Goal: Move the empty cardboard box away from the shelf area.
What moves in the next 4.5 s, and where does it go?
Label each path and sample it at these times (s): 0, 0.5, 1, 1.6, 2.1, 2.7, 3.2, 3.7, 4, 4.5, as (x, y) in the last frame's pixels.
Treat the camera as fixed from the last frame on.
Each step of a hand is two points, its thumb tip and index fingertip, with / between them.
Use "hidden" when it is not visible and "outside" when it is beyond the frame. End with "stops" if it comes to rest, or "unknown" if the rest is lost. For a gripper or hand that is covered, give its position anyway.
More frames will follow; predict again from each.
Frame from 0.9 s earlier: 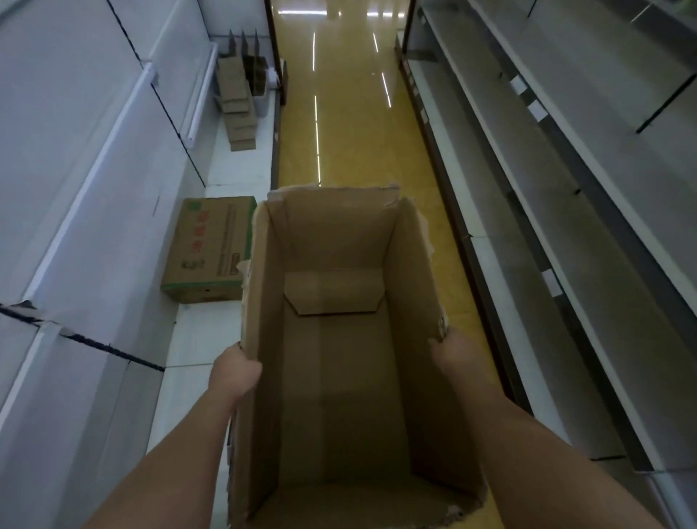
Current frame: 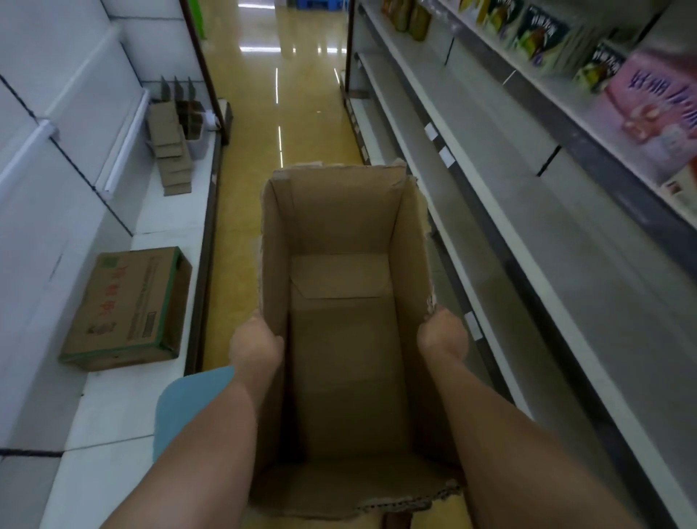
empty open cardboard box: (346, 338) (400, 252) (347, 156) (318, 97) (314, 58) (283, 22) (281, 1) outside outside outside
left hand: (270, 337)/(261, 324) (335, 257)/(323, 250) (292, 157)/(281, 151) (275, 93)/(269, 91) (279, 56)/(276, 56) (252, 21)/(251, 23) (255, 3)/(251, 3) outside outside outside
right hand: (435, 320)/(434, 316) (465, 234)/(464, 234) (401, 139)/(402, 141) (361, 85)/(362, 90) (349, 49)/(351, 54) (313, 15)/(314, 19) outside outside outside outside

